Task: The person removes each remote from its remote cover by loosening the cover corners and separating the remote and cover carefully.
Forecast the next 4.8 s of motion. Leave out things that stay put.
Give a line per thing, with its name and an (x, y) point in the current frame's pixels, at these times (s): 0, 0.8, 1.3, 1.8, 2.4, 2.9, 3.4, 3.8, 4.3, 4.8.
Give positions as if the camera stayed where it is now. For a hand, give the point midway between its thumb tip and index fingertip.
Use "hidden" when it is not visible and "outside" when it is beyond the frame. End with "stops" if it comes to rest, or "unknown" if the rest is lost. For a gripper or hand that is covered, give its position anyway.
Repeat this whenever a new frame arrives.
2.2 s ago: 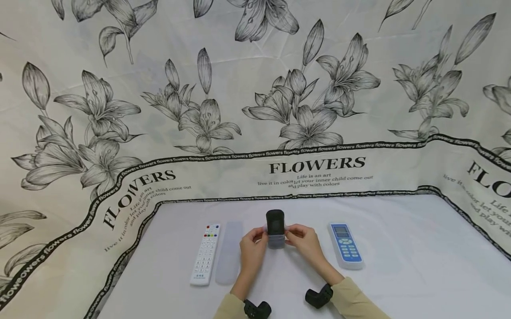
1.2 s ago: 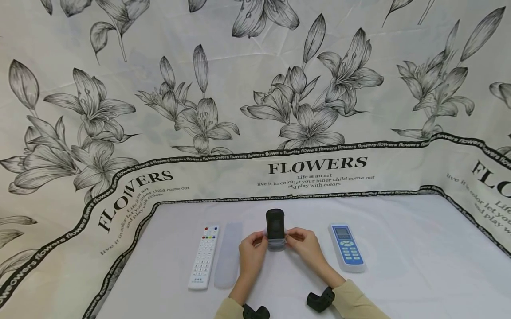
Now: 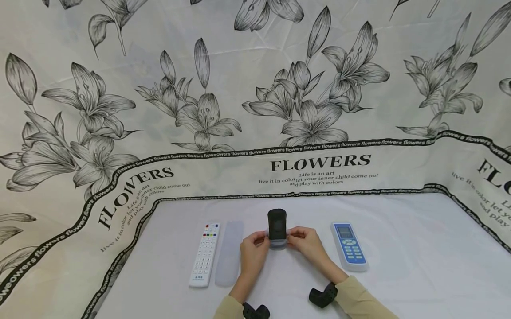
black remote control: (277, 225) (278, 228) (278, 228) (280, 230) (284, 256) (279, 275) (279, 276) (280, 271) (281, 268) (280, 264)
right hand: (294, 234) (294, 236) (295, 237) (296, 237) (296, 242) (297, 247) (295, 249) (296, 245) (294, 241) (294, 238)

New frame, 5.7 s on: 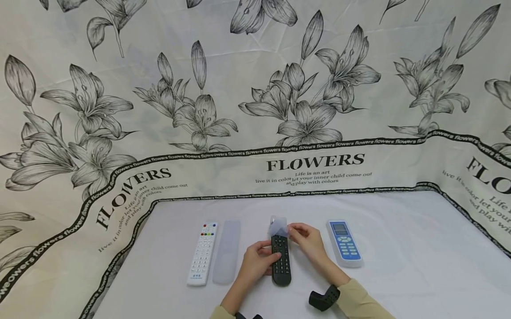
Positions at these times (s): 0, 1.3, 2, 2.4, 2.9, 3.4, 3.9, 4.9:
translucent remote cover: (279, 227) (277, 235) (275, 235) (276, 236) (277, 237) (278, 237) (281, 241) (277, 233)
right hand: (297, 227) (290, 220) (287, 217) (288, 218) (289, 218) (287, 215) (283, 217) (289, 214)

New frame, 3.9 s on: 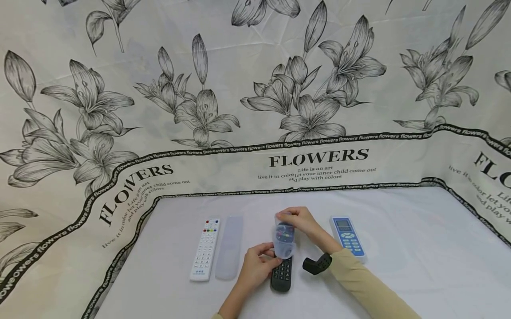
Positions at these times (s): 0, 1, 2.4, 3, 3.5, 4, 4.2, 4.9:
black remote control: (283, 259) (281, 252) (281, 253) (281, 252) (280, 254) (278, 254) (278, 252) (271, 245)
translucent remote cover: (284, 237) (280, 229) (282, 225) (283, 221) (283, 218) stops
left hand: (287, 252) (285, 245) (286, 246) (285, 246) (285, 247) (285, 249) (284, 248) (276, 240)
right hand: (285, 214) (292, 211) (292, 213) (293, 209) (294, 206) stops

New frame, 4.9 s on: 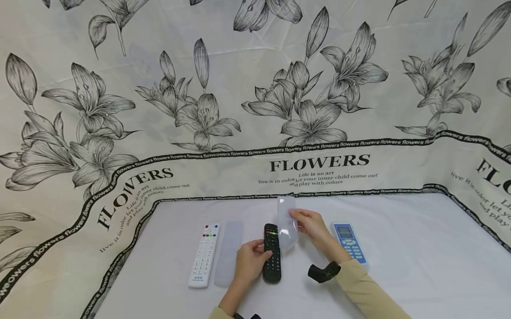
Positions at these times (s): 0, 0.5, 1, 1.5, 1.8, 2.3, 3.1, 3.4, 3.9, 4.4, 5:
translucent remote cover: (287, 222) (284, 226) (285, 226) (286, 225) (287, 223) (289, 226) (290, 231) (292, 242) (296, 251) (300, 250) (300, 250)
left hand: (276, 246) (272, 245) (277, 241) (296, 244) (295, 239) (297, 239) (291, 241) (292, 250) (294, 253) (304, 252) (323, 239)
right hand: (297, 210) (296, 212) (297, 211) (297, 210) (296, 209) (299, 211) (301, 215) (304, 222) (304, 234) (307, 232) (346, 222)

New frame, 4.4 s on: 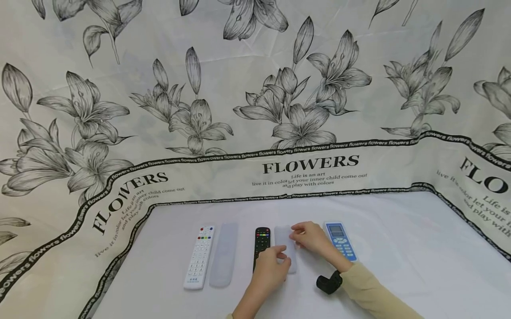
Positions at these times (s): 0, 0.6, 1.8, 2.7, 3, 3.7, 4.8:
blue and white remote in clear cover: (340, 242) (340, 242) (341, 244) (340, 243) (341, 241) (342, 233) (338, 226)
left hand: (296, 251) (314, 238) (336, 235) (339, 239) (337, 239) (340, 233) (336, 221)
right hand: (300, 232) (336, 220) (353, 231) (352, 233) (355, 231) (357, 230) (354, 220)

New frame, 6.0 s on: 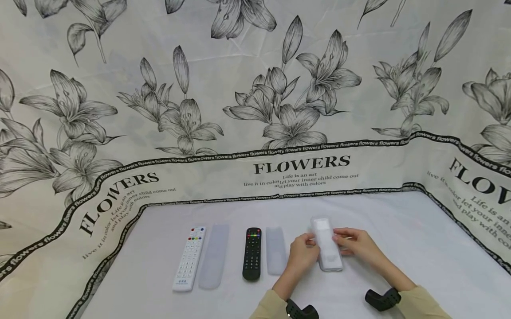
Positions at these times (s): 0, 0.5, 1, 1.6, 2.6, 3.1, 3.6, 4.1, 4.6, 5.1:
left hand: (323, 241) (322, 251) (316, 225) (319, 225) (323, 223) (324, 222) (326, 217) (325, 216) (328, 220) (328, 221)
right hand: (340, 234) (341, 238) (342, 232) (336, 227) (336, 221) (339, 220) (342, 215) (344, 216) (347, 223) (347, 223)

